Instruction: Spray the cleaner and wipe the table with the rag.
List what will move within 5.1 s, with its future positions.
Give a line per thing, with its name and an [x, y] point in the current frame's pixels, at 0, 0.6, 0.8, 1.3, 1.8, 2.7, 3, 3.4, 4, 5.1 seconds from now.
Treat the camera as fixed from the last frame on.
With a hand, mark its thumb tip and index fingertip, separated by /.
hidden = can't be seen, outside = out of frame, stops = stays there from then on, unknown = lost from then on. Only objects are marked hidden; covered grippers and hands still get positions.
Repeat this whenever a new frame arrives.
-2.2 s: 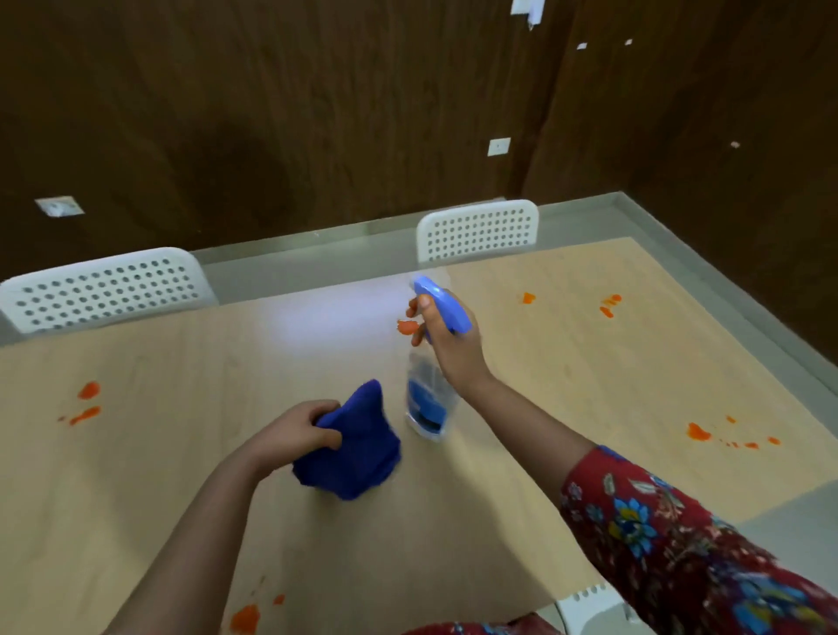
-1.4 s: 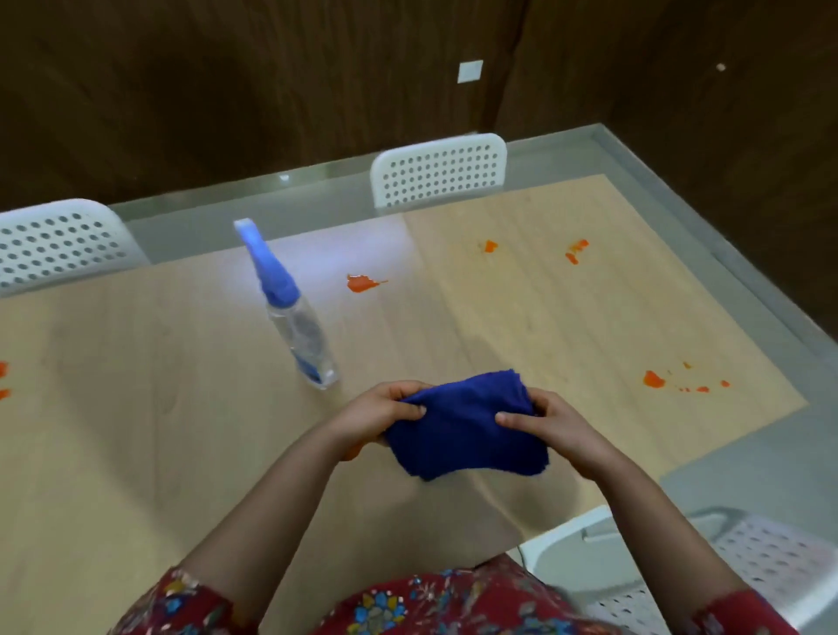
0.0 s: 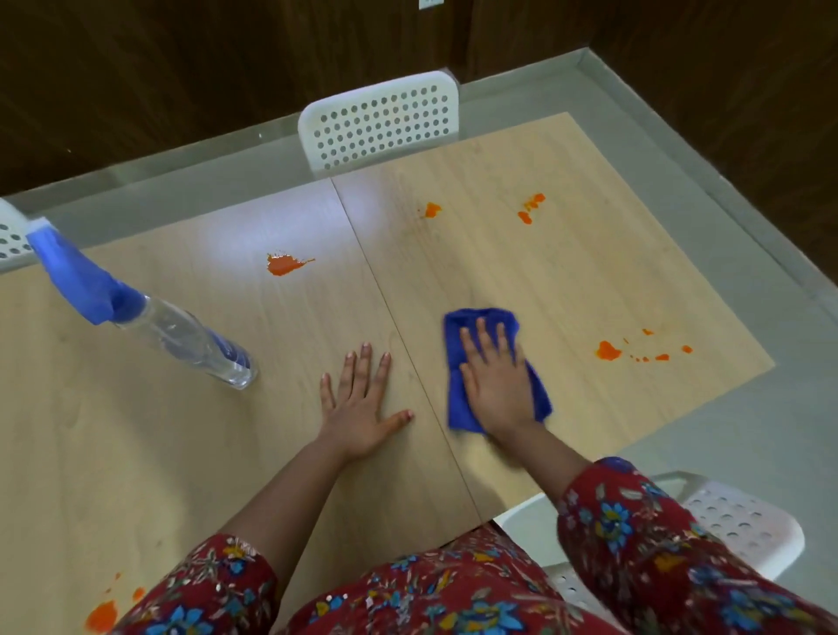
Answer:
blue cleaning rag: [494, 371] [504, 432] [629, 368] [667, 348] [682, 335] [681, 377] [668, 299] [668, 278] [566, 267] [401, 249]
left hand: [411, 411]/[385, 352] [415, 404]/[387, 344] [445, 398]/[424, 335] [481, 380]/[473, 317] [500, 350]/[487, 290] [522, 348]/[500, 292] [530, 346]/[503, 291] [523, 347]/[501, 290] [456, 300]/[442, 260] [349, 262]/[334, 224]
right hand: [465, 363]/[469, 332] [479, 435]/[464, 396] [608, 349]/[619, 329] [645, 332]/[663, 311] [662, 316]/[680, 300] [669, 358]/[688, 345] [657, 279]/[681, 268] [653, 257]/[676, 242] [542, 257]/[551, 233] [378, 252]/[369, 225]

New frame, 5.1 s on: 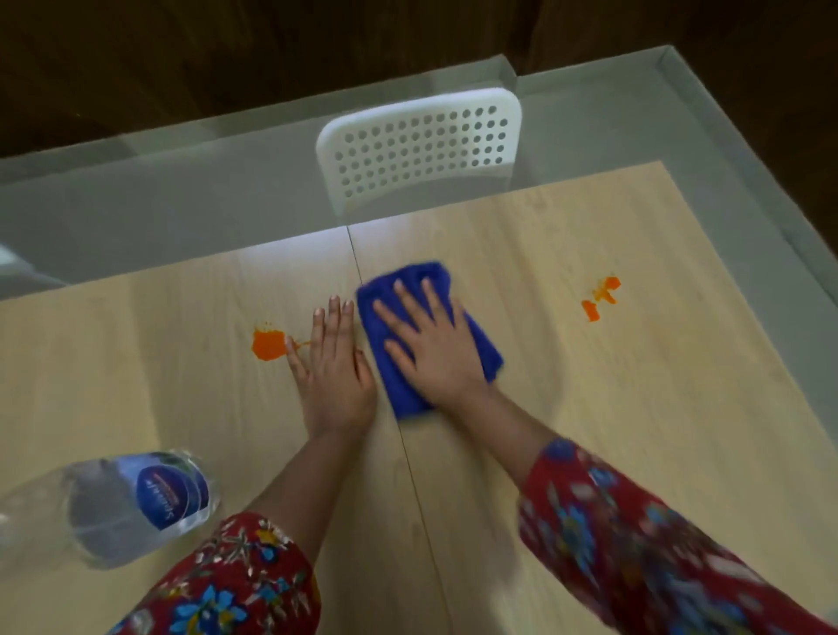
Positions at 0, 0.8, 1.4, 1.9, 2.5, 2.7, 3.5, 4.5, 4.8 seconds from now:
blue cleaning rag: [424, 339] [417, 321] [644, 210] [707, 331] [675, 285] [568, 326] [558, 336] [386, 259] [464, 249]
left hand: [354, 350]/[341, 301] [349, 353]/[338, 303] [486, 302]/[481, 260] [487, 302]/[482, 262] [484, 301]/[483, 261] [483, 302]/[484, 263] [348, 307]/[349, 273] [340, 309]/[334, 263] [405, 286]/[401, 253]
right hand: [393, 342]/[387, 301] [385, 317]/[381, 283] [623, 199]/[634, 176] [687, 307]/[707, 286] [653, 263]/[672, 242] [538, 320]/[538, 283] [524, 309]/[531, 281] [355, 244]/[353, 216] [432, 231]/[432, 200]

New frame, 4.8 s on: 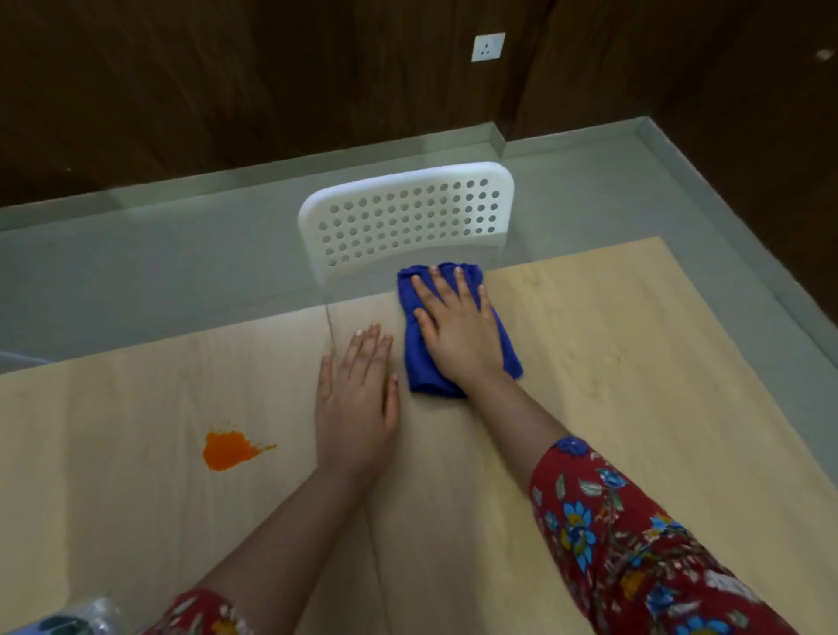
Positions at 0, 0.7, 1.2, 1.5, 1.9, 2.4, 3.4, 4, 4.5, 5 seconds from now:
blue cleaning rag: [456, 330] [656, 296] [624, 341] [640, 462] [476, 465] [456, 588] outside outside outside outside
left hand: [388, 379]/[385, 338] [474, 370]/[469, 328] [469, 365]/[468, 323] [410, 411]/[427, 357] [361, 509]/[356, 446] [367, 504]/[360, 447] [574, 625]/[546, 513] outside outside outside
right hand: [421, 311]/[421, 277] [640, 270]/[659, 253] [597, 312]/[615, 284] [600, 433]/[602, 390] [434, 455]/[428, 405] [400, 567]/[398, 501] outside outside outside outside

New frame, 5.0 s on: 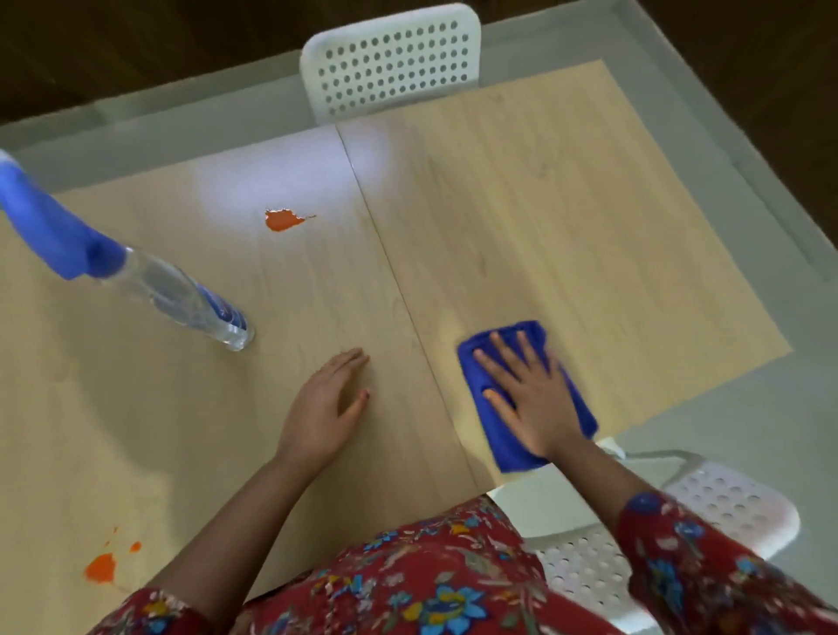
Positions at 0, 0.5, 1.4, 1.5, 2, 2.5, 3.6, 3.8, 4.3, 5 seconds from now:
blue cleaning rag: [524, 395] [503, 304] stops
clear spray bottle with blue nozzle: [151, 279] [151, 279] [212, 346] [215, 352] [132, 351] [1, 482] outside outside outside outside
left hand: [366, 388]/[364, 352] [220, 370]/[233, 361] [206, 200]/[214, 242] [212, 205]/[224, 249] [109, 191]/[128, 238] outside [7, 501]/[40, 536] [54, 534]/[63, 582] [41, 495]/[75, 512] outside
right hand: [486, 390]/[479, 352] [350, 325]/[351, 279] [339, 324]/[339, 285] [339, 325]/[339, 287] [340, 325]/[340, 288] [340, 329]/[343, 293] [336, 358]/[340, 317] [339, 364]/[340, 318] [326, 366]/[335, 322] [220, 416]/[214, 394]

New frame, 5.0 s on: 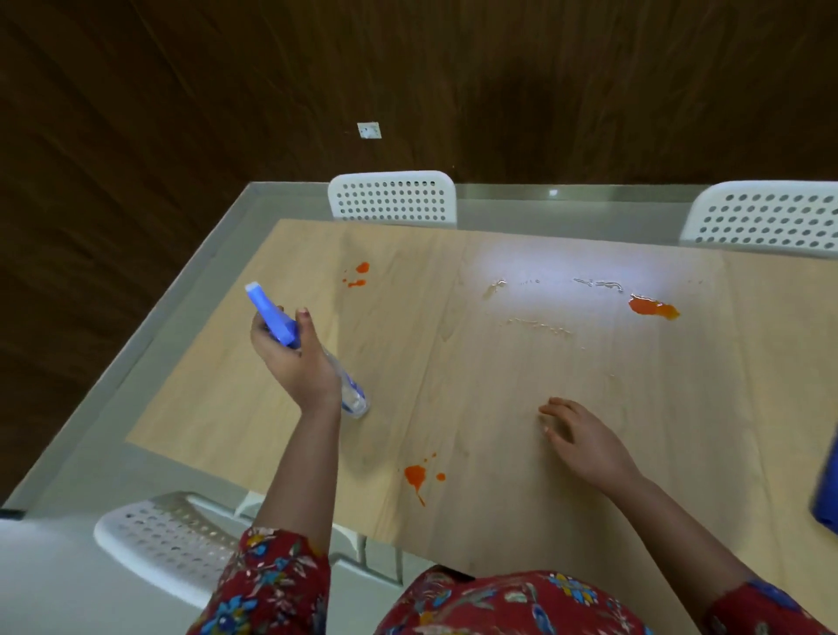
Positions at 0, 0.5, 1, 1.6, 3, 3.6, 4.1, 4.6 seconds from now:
blue cleaning rag: [828, 491] [828, 491] outside [784, 378] [680, 312] [588, 267] [501, 264] [493, 260]
clear spray bottle with blue nozzle: [314, 356] [325, 401] stops
left hand: [300, 313]/[282, 311] [486, 394]/[461, 376] [614, 353]/[618, 346] [544, 306]/[536, 290] [536, 304]/[533, 287] [438, 300]/[439, 287] [433, 299]/[434, 285] [430, 296]/[428, 281]
right hand: [545, 424]/[540, 406] [616, 426]/[607, 404] outside [741, 350]/[767, 330] [650, 293]/[660, 276] [562, 253]/[574, 234] [476, 254]/[477, 238] [469, 249]/[476, 232]

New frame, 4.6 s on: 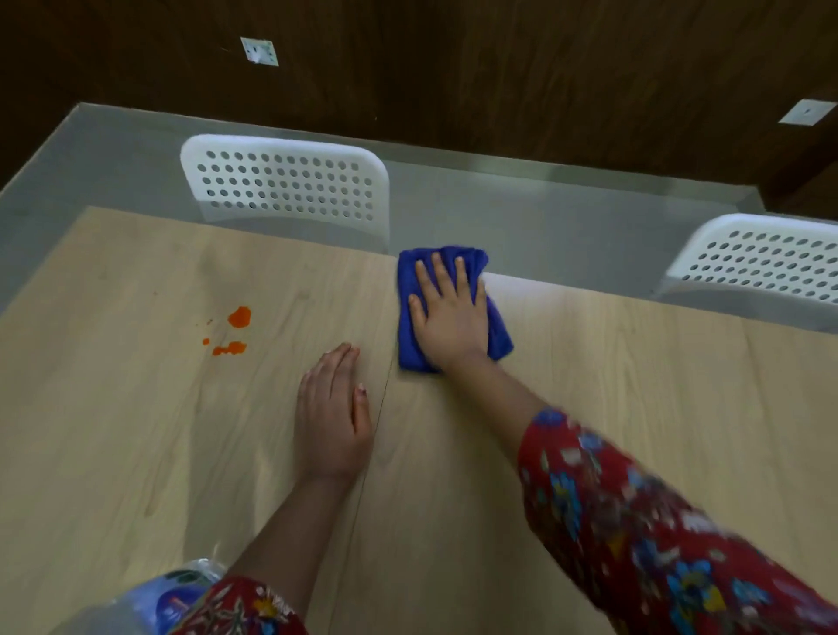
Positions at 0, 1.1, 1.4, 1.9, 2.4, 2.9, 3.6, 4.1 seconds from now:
blue cleaning rag: [449, 309] [746, 407] [784, 597] [763, 564] [688, 549] [610, 523] [526, 451] [730, 542]
left hand: [356, 387]/[352, 351] [543, 451]/[537, 416] [544, 453]/[540, 416] [529, 450]/[534, 419] [368, 487]/[373, 447] [343, 501]/[353, 455] [358, 500]/[367, 455] [504, 586]/[503, 515]
right hand: [415, 296]/[424, 264] [718, 382]/[732, 353] [746, 557]/[762, 517] [728, 530]/[738, 487] [647, 522]/[661, 476] [565, 503]/[580, 453] [488, 434]/[505, 392] [685, 518]/[689, 469]

